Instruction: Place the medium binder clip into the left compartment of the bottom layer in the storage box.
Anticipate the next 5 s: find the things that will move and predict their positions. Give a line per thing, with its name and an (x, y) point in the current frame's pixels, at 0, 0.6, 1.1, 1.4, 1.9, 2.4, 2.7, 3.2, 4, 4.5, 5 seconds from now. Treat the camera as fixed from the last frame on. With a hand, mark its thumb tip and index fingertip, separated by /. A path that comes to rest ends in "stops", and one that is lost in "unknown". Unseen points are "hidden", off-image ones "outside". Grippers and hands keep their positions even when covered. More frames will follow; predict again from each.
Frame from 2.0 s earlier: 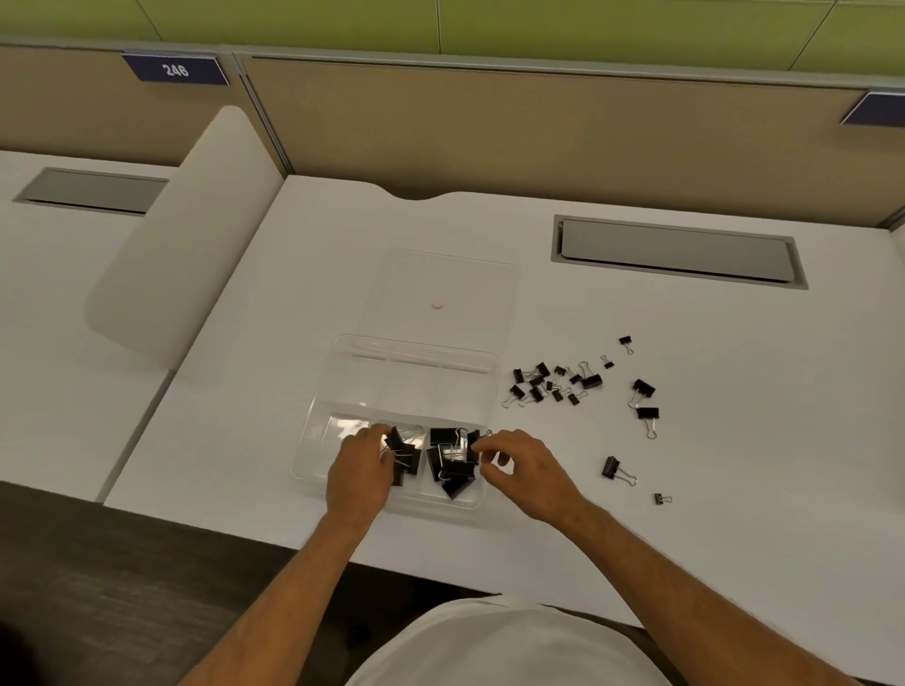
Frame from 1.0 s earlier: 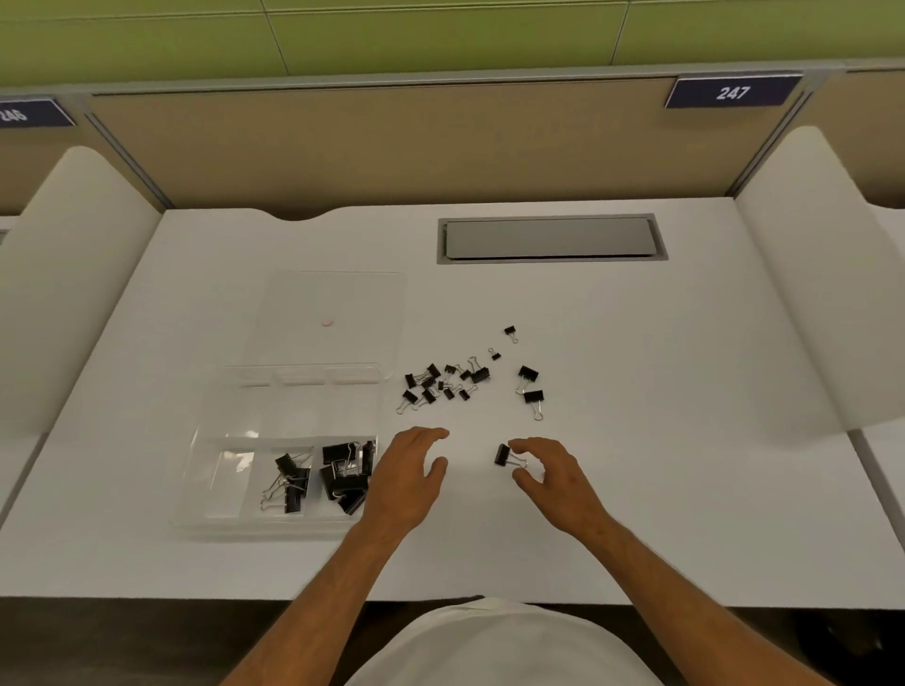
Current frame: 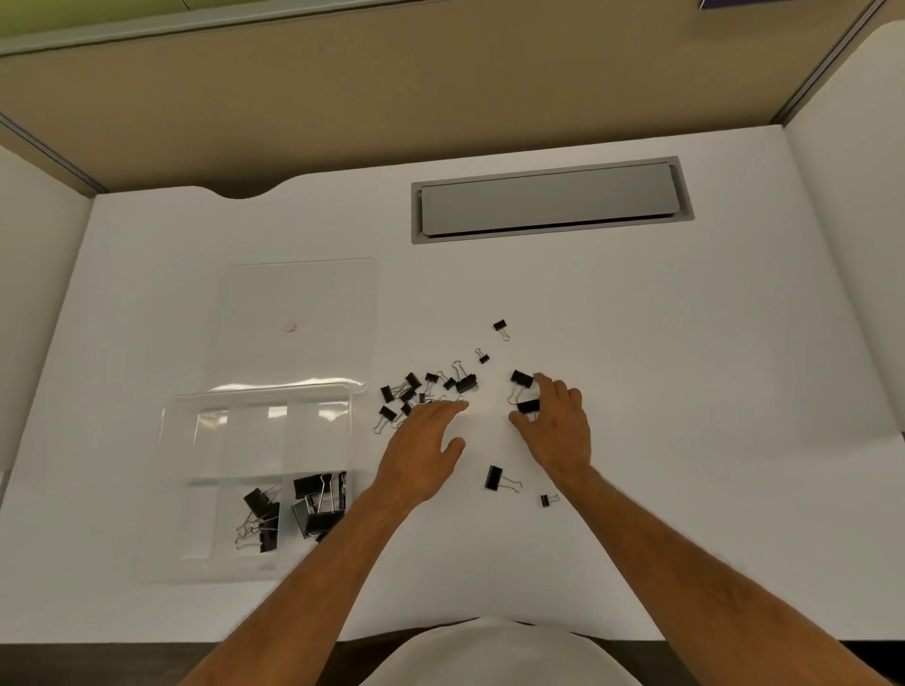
medium black binder clip: (527, 406) (561, 417) (552, 444) (539, 466) (452, 495) (316, 511) (275, 522) (282, 521) (195, 509) stops
medium black binder clip: (522, 379) (529, 383) (488, 433) (466, 459) (380, 510) (226, 535) (172, 539) (193, 513) (203, 510) stops
left hand: (461, 434)/(463, 398) (508, 392)/(531, 373) (462, 441)/(489, 411) (469, 474)/(458, 455) (394, 522)/(370, 524) (225, 557)/(212, 538) (173, 561)/(159, 545) (192, 530)/(173, 526) (136, 571)/(105, 515) (143, 573)/(119, 523) (153, 574)/(133, 527)
right hand: (516, 415)/(539, 379) (554, 427)/(576, 384) (546, 458)/(564, 407) (531, 485)/(547, 429) (444, 520)/(450, 456) (289, 541)/(286, 480) (244, 552)/(241, 493) (245, 553)/(250, 494) (147, 543)/(140, 481) (238, 504)/(229, 481) (239, 542)/(241, 530)

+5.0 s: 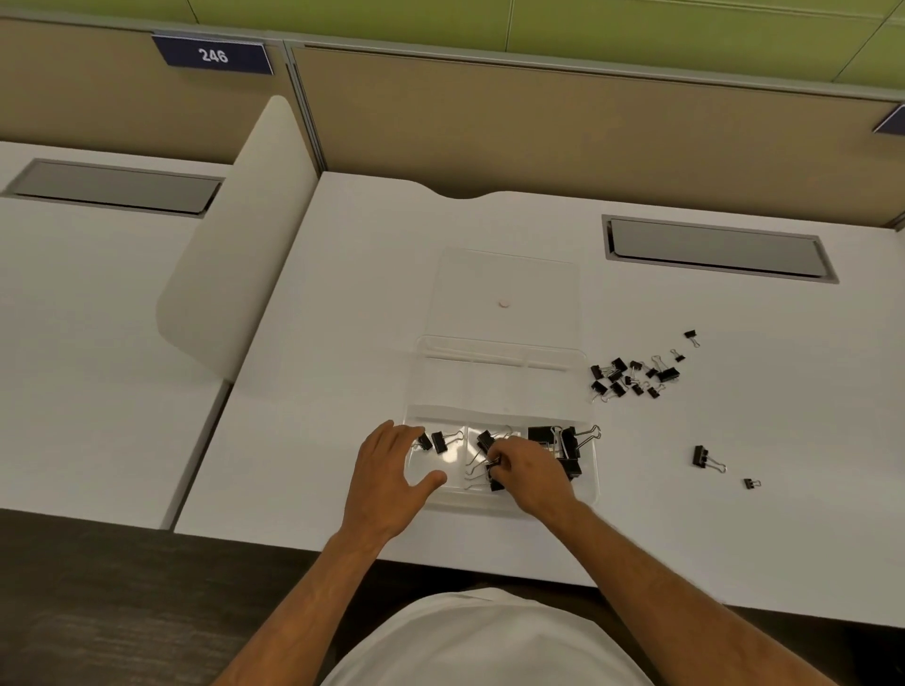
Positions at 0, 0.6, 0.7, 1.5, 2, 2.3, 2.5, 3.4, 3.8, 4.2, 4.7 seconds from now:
medium black binder clip: (495, 474) (475, 475) stops
medium black binder clip: (701, 457) (701, 457) (701, 457) (701, 457) (701, 457) (701, 457) (701, 457) (724, 454) (738, 450) (747, 458) (709, 481)
medium black binder clip: (669, 375) (669, 375) (669, 375) (669, 375) (669, 375) (669, 375) (669, 375) (670, 375) (675, 380) (687, 427) (636, 477)
left hand: (443, 473)/(421, 430) (445, 479)/(424, 437) (448, 480)/(429, 438) (633, 484)/(608, 424) (720, 488)/(691, 433) (710, 460)/(688, 414) (702, 443)/(686, 403) (679, 376)/(671, 366) (686, 385)/(682, 374) (710, 434)/(705, 423) (665, 485)/(660, 429)
right hand: (494, 468)/(490, 460) (495, 443)/(492, 426) (507, 442)/(501, 419) (665, 471)/(666, 431) (749, 481)/(744, 441) (744, 474)/(742, 437) (720, 473)/(718, 438) (718, 468)/(719, 436) (731, 465)/(738, 428) (732, 473)/(741, 426) (693, 496)/(698, 439)

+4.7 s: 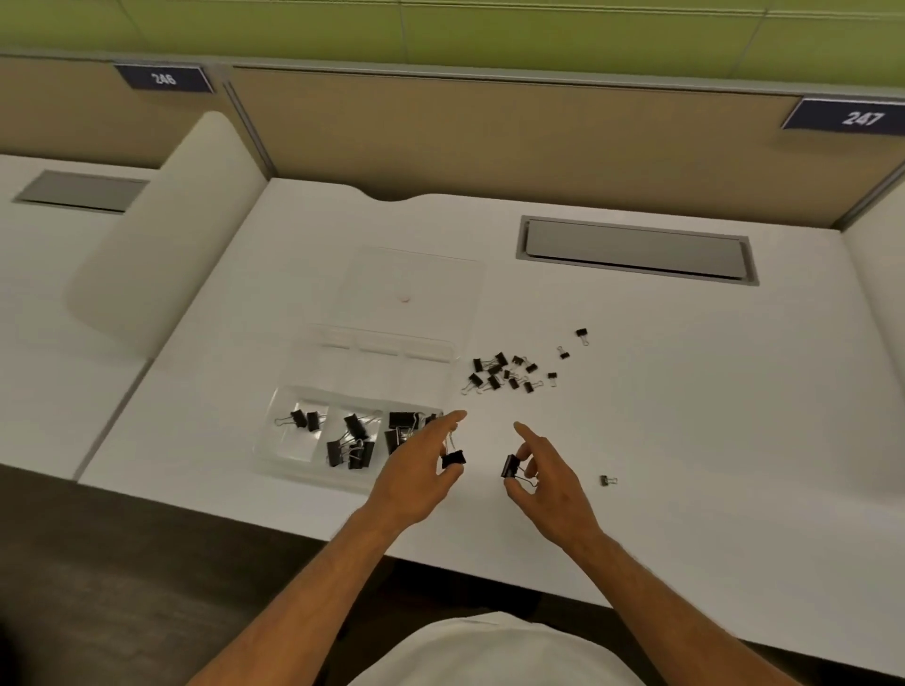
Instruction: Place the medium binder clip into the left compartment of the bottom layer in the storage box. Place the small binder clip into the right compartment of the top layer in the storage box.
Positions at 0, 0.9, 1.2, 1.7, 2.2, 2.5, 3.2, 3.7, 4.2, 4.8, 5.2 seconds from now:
medium black binder clip: (511, 465) (385, 435) (388, 430) (371, 423) (321, 421) (306, 429) (311, 425) stops
medium black binder clip: (452, 458) (291, 437) (300, 435) (300, 440) (306, 452) stops
left hand: (464, 465)/(464, 413) (288, 442)/(283, 382) (287, 436)/(288, 382) (292, 442)/(286, 383) (278, 443)/(257, 379) (272, 442)/(250, 387) (329, 438)/(321, 386) (417, 441)/(406, 393) (469, 446)/(457, 402) (474, 393)/(475, 375) (472, 390)/(477, 380)
right hand: (504, 480)/(514, 426) (367, 443)/(379, 391) (367, 437)/(382, 386) (348, 432)/(362, 381) (297, 426)/(303, 373) (283, 439)/(279, 380) (391, 432)/(409, 376) (473, 447)/(487, 391) (533, 455)/(544, 402) (561, 445)/(569, 401) (644, 441)/(634, 399)

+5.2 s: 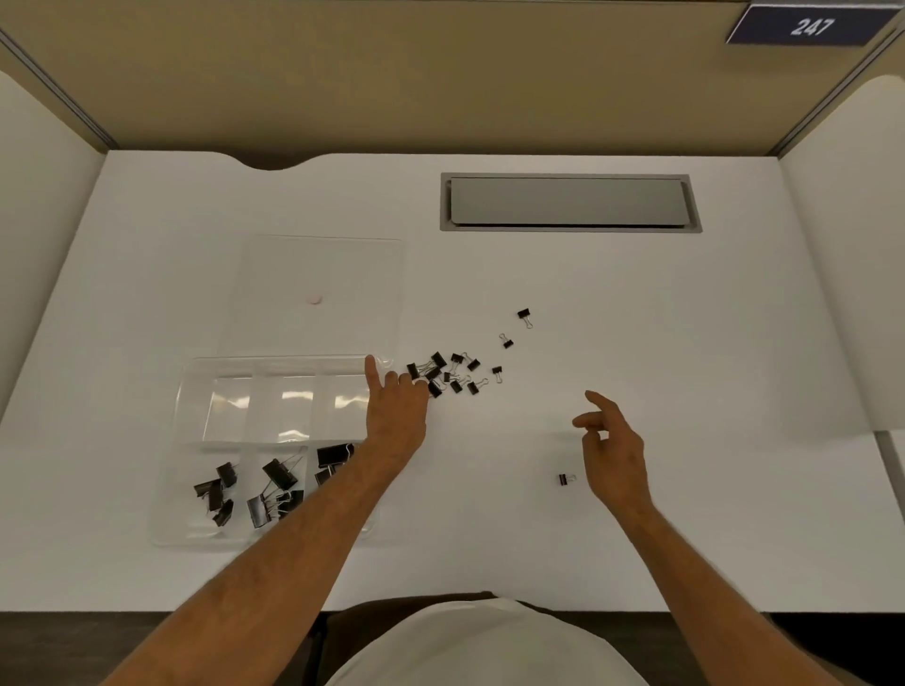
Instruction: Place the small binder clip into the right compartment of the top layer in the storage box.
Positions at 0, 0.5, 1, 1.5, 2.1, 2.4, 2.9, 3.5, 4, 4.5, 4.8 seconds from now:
small black binder clip: (422, 402) (432, 417) (411, 414) (402, 404) (391, 438) (357, 449) (308, 451) (345, 413) (356, 413) stops
small black binder clip: (438, 359) (438, 359) (438, 359) (439, 363) (464, 402) (420, 414) (368, 405) stops
small black binder clip: (434, 389) (434, 389) (434, 389) (434, 389) (434, 389) (434, 389) (434, 389) (434, 389) (434, 389) (434, 389) (429, 409)
left hand: (408, 407)/(413, 392) (425, 425)/(428, 397) (415, 427)/(407, 387) (405, 414)/(394, 376) (392, 456)/(385, 411) (353, 465)/(349, 416) (295, 464)/(288, 415) (332, 423)/(334, 370) (349, 420)/(350, 364) (330, 440)/(324, 387) (332, 444)/(327, 393)
right hand: (600, 440)/(586, 397) (567, 450)/(559, 419) (472, 387)/(459, 356) (457, 372)/(446, 362) (461, 414)/(460, 399) (421, 429)/(421, 414) (365, 413)/(366, 404) (410, 410)/(409, 383) (446, 427)/(445, 399) (443, 426)/(442, 400) (428, 431)/(429, 407)

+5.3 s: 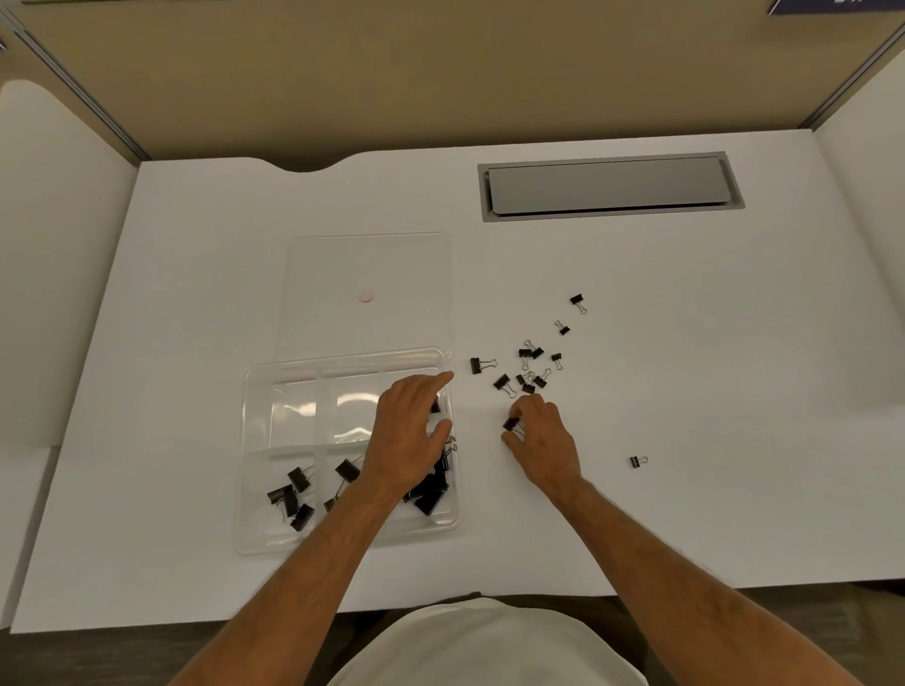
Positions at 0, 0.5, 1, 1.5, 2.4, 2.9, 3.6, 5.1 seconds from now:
small black binder clip: (512, 423) (537, 423) (543, 427) (501, 445) (412, 425) stops
small black binder clip: (477, 365) (490, 362) (486, 370) (392, 434) (375, 444) (393, 418) (397, 406) (397, 406)
small black binder clip: (502, 382) (502, 382) (502, 382) (502, 382) (502, 382) (502, 382) (502, 382) (431, 450)
left hand: (447, 418)/(448, 372) (471, 376)/(481, 349) (462, 377)/(480, 352) (391, 446)/(384, 409) (374, 457)/(358, 419) (395, 432)/(380, 392) (405, 430)/(388, 389) (427, 489)/(434, 479)
right hand: (512, 435)/(516, 424) (535, 436)/(542, 403) (538, 440)/(547, 399) (496, 463)/(503, 420) (444, 421)/(437, 369) (496, 449)/(501, 397) (515, 423)/(523, 381) (432, 468)/(427, 429)

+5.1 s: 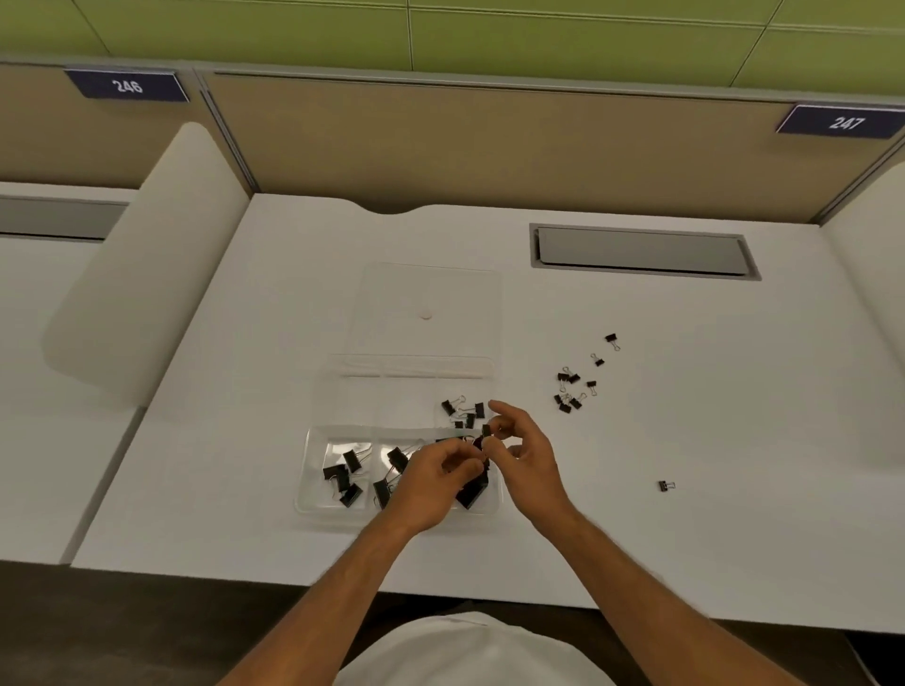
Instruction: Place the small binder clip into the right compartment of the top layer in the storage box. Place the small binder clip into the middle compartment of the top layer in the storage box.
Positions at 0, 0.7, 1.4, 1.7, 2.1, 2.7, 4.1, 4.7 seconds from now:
small black binder clip: (486, 431) (438, 419) (455, 413) (462, 403) stops
small black binder clip: (563, 376) (563, 376) (563, 376) (563, 376) (563, 376) (563, 376) (555, 383) (541, 394)
left hand: (482, 461)/(488, 455) (435, 429)/(444, 439) (442, 417)/(450, 427) (448, 404)/(455, 419) (452, 415)/(458, 408) (542, 436)/(549, 426) (548, 388)/(554, 381) (542, 398)/(540, 388)
right hand: (489, 441)/(489, 405) (473, 441)/(468, 418) (481, 492)/(511, 448) (483, 493)/(510, 453) (509, 491)/(521, 462) (677, 487)/(668, 464) (605, 416)/(598, 402) (592, 412)/(582, 406)

